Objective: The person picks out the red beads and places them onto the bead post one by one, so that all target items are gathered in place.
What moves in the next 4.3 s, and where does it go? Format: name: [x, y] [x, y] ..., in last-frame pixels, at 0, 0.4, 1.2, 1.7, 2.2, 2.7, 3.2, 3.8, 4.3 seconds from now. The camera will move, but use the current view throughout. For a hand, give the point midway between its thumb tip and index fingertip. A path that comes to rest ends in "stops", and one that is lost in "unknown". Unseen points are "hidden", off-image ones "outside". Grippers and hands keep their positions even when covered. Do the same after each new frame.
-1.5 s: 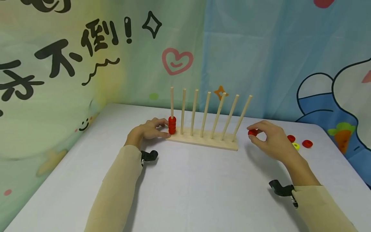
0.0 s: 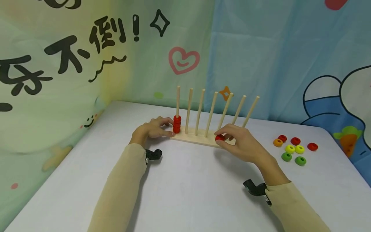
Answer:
red wooden bead: [220, 139] [210, 138] [198, 134] [189, 129] [182, 121] [178, 103] [180, 86] [177, 114] [177, 114]
right hand: [220, 139] [210, 138] [197, 136] [191, 130] [183, 122] [181, 105] [181, 87] [180, 91] [193, 111]

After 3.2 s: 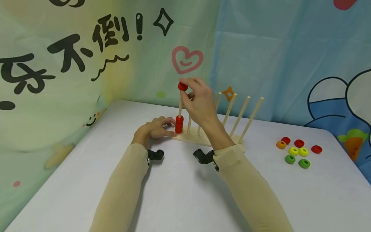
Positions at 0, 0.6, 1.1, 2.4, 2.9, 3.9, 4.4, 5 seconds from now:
red wooden bead: [183, 86] [179, 114] stops
right hand: [185, 87] [183, 91] [196, 111] [235, 128] [247, 130] [272, 131] [279, 134] [283, 133]

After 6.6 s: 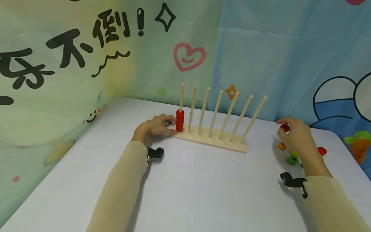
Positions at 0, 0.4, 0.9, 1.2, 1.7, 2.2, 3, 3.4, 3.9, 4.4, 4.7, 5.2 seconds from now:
red wooden bead: [285, 128] [280, 128] [271, 129] [271, 126] [272, 120] [268, 121] [257, 126] [248, 127] [234, 125] [220, 123] [212, 120] [195, 108]
right hand: [279, 126] [273, 126] [268, 129] [269, 125] [270, 120] [265, 121] [255, 125] [245, 128] [232, 126] [221, 124] [212, 122] [196, 109]

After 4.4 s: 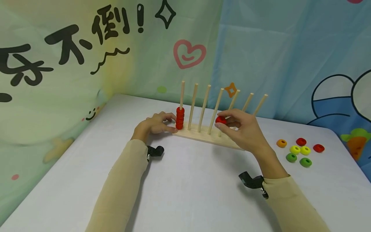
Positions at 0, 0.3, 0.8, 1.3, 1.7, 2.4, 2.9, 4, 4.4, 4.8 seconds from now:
red wooden bead: [221, 121] [213, 118] [195, 106] [188, 86] [185, 81] [181, 106] stops
right hand: [221, 122] [213, 120] [197, 107] [190, 88] [187, 83] [187, 85] [201, 93] [234, 110] [246, 116] [261, 122]

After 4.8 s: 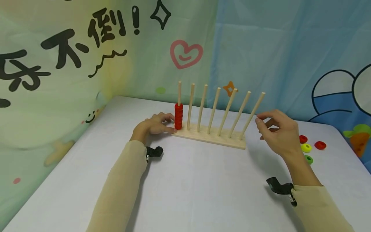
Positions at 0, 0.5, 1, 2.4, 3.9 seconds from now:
red wooden bead: [303, 139] [303, 139] [303, 139] [303, 139] [301, 127]
right hand: [259, 120] [277, 121] [293, 124] [302, 132] [302, 123]

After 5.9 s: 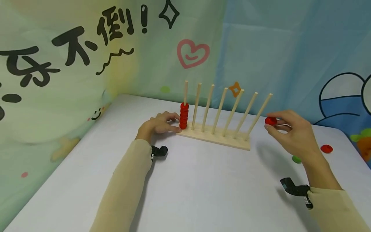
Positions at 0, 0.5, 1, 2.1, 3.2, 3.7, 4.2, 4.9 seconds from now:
red wooden bead: [271, 121] [261, 126] [251, 125] [217, 121] [192, 100] [187, 86] [186, 82] [185, 101]
right hand: [269, 122] [258, 127] [249, 127] [218, 124] [194, 102] [189, 87] [188, 83] [201, 99]

